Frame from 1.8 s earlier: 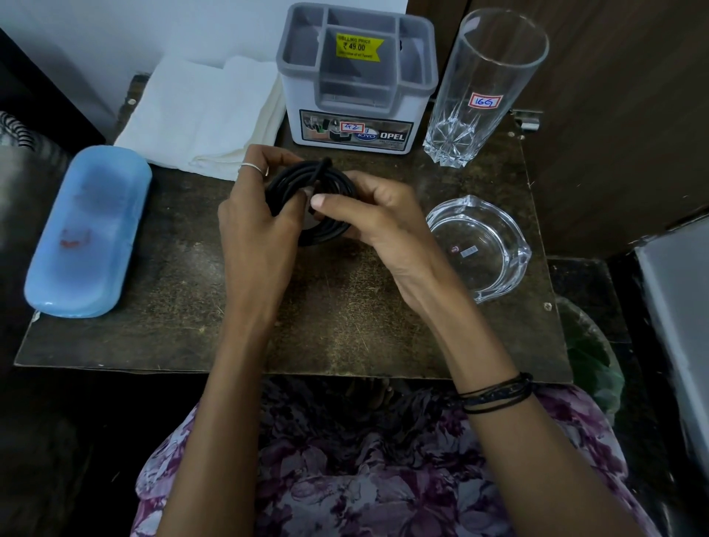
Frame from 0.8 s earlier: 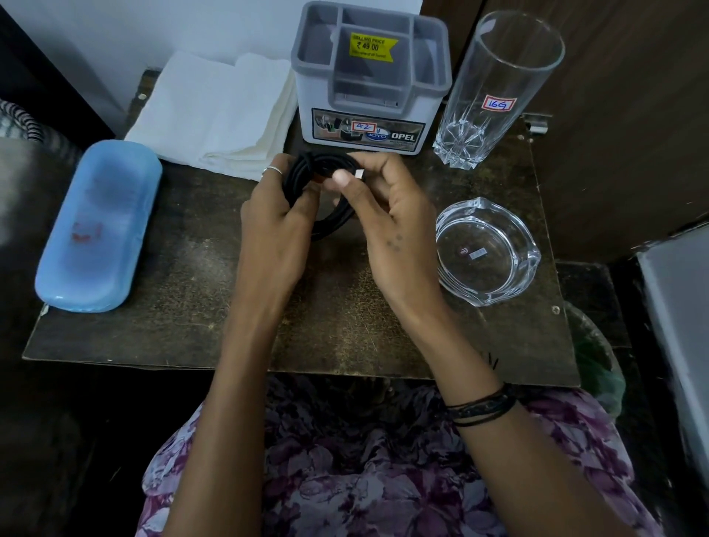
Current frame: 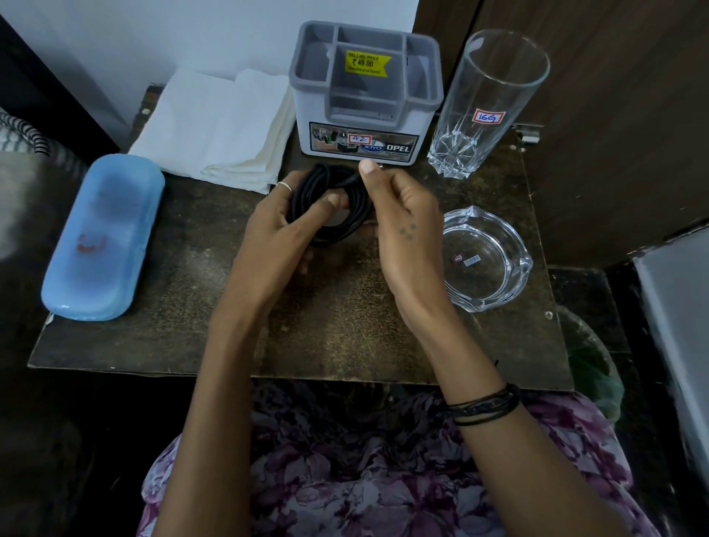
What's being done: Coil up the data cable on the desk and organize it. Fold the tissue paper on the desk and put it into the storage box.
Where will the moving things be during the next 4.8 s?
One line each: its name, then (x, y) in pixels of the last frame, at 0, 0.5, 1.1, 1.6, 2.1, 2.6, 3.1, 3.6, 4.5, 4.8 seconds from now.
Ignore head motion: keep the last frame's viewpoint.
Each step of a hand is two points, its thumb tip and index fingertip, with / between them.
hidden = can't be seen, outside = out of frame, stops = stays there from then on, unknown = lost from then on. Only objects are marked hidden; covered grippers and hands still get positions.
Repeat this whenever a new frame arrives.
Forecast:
black data cable: (330, 203) (285, 226) (230, 247) stops
white tissue paper stack: (250, 130) (250, 130) (250, 130) (258, 119) (301, 157) (371, 276) (364, 268) (393, 249) (420, 53) outside
white tissue paper stack: (195, 126) (195, 126) (195, 126) (209, 122) (236, 154) (305, 266) (339, 280) stops
left hand: (338, 189)/(340, 174) (284, 238)/(268, 205) (224, 181)/(222, 170) (195, 143)/(163, 120) (216, 134)/(182, 103) (321, 285)/(271, 233) (327, 282)/(307, 281) (356, 261)/(352, 260) (366, 145)/(358, 80) (359, 58)/(350, 8)
right hand: (362, 159)/(354, 201) (311, 214)/(313, 209) (279, 161)/(290, 204) (249, 153)/(284, 129) (297, 182)/(331, 134) (388, 298)/(415, 262) (385, 287)/(405, 275) (397, 258)/(426, 225) (423, 141)/(424, 89) (406, 55)/(414, 2)

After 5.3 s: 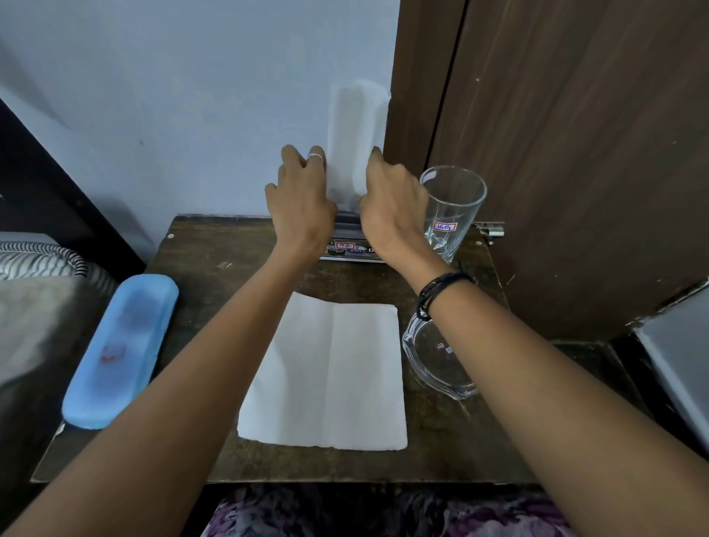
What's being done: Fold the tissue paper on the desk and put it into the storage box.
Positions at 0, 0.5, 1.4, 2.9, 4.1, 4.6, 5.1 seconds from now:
white tissue paper stack: (356, 145) (347, 153) (352, 131) stops
white tissue paper stack: (329, 374) (329, 374) (327, 369) (358, 341) (350, 141) (356, 160) (345, 170)
left hand: (313, 194)/(312, 163) (325, 190)/(324, 182) (284, 341)/(246, 321) (338, 336)/(320, 316) (313, 206)/(308, 189) (314, 219)/(307, 206) (320, 198)/(309, 186)
right hand: (381, 189)/(372, 163) (360, 184)/(365, 172) (377, 352)/(374, 338) (356, 346)/(373, 305) (367, 201)/(368, 176) (369, 218)/(376, 166) (353, 198)/(365, 187)

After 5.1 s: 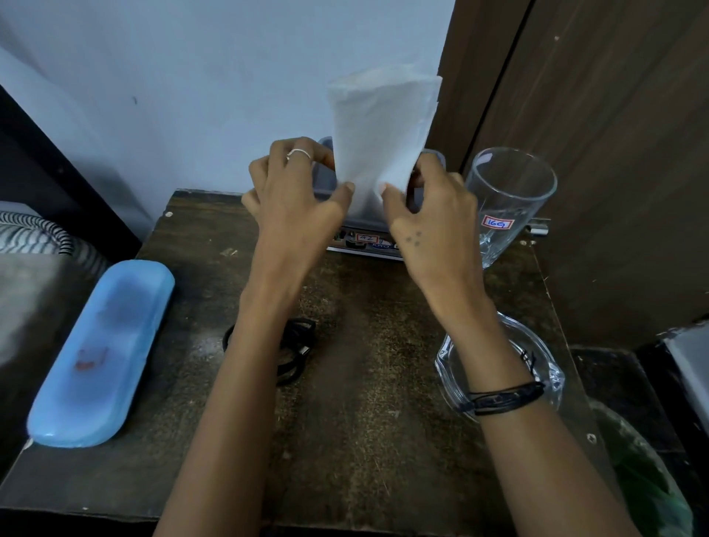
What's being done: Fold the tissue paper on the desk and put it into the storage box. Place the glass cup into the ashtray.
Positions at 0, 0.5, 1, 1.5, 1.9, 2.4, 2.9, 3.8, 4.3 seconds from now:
white tissue paper stack: (379, 146) (380, 162) (381, 164) (383, 165) (384, 164) (384, 169) (390, 170) stops
tall clear glass cup: (503, 206) (503, 206) (503, 206) (503, 206) (503, 206) (503, 206) (503, 206) (499, 211) (574, 210)
left hand: (346, 180)/(334, 164) (353, 184)/(344, 186) (341, 209)/(331, 172) (334, 198)/(329, 185) (333, 198)/(328, 185) (345, 164)/(334, 165) (378, 182)/(366, 169) (513, 225)/(489, 170) (597, 259)/(551, 158)
right hand: (387, 182)/(402, 169) (393, 178)/(400, 177) (403, 221)/(410, 170) (407, 213)/(412, 177) (405, 214)/(411, 176) (411, 172)/(414, 181) (420, 179)/(439, 139) (466, 241)/(514, 197) (538, 256)/(619, 179)

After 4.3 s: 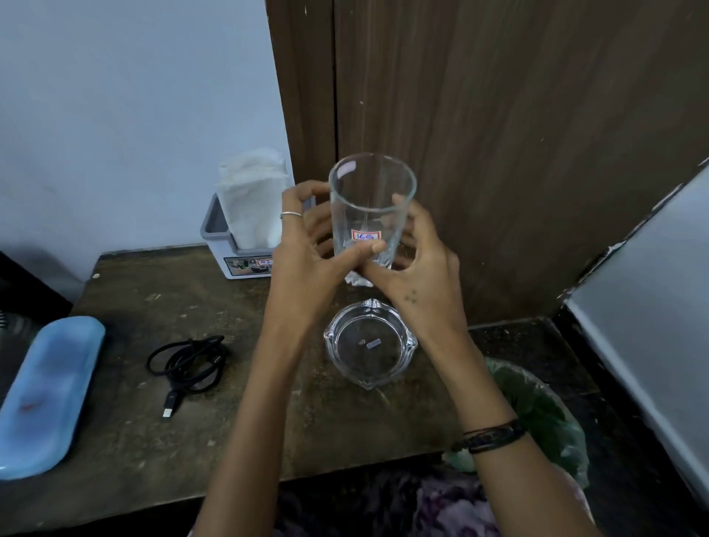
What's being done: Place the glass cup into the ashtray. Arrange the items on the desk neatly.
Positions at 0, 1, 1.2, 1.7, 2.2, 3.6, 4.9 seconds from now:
black data cable: (191, 365) (191, 365) (191, 365) (191, 365) (191, 365) (191, 365) (176, 288)
tall clear glass cup: (369, 219) (373, 311) (375, 313) (375, 310) (372, 299) (357, 213) (357, 212)
clear glass ashtray: (371, 342) (371, 342) (371, 342) (371, 342) (368, 332) (352, 244) (348, 248)
left hand: (380, 249)/(333, 192) (375, 345)/(346, 273) (374, 347)/(347, 274) (390, 382)/(309, 316) (366, 369)/(326, 325) (339, 280)/(323, 250) (159, 320)/(163, 293)
right hand: (348, 254)/(392, 195) (352, 353)/(387, 285) (353, 354)/(390, 287) (403, 364)/(412, 302) (387, 353)/(402, 307) (362, 257)/(384, 234) (198, 305)/(183, 280)

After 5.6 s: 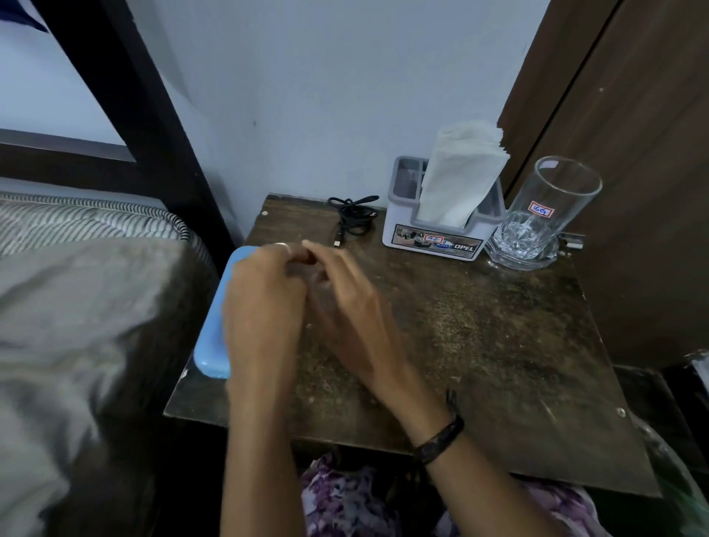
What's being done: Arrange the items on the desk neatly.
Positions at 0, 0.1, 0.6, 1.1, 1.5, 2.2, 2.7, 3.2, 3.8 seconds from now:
blue plastic glasses case: (216, 316) (216, 316) (280, 271) (296, 220) stops
grey plastic storage box: (442, 224) (442, 224) (442, 224) (442, 224) (442, 224) (442, 221) (428, 226) stops
left hand: (289, 271)/(314, 243) (247, 284)/(255, 255) (261, 278)/(256, 266) (281, 265)/(270, 234) (286, 263)/(274, 226) (424, 254)/(391, 209) (415, 243)/(381, 212) (504, 278)/(506, 234) (509, 281)/(500, 247)
right hand: (306, 279)/(304, 242) (245, 335)/(267, 266) (256, 320)/(267, 275) (305, 275)/(288, 232) (309, 279)/(300, 223) (469, 235)/(504, 217) (448, 251)/(492, 211) (535, 255)/(531, 258) (526, 277)/(538, 257)

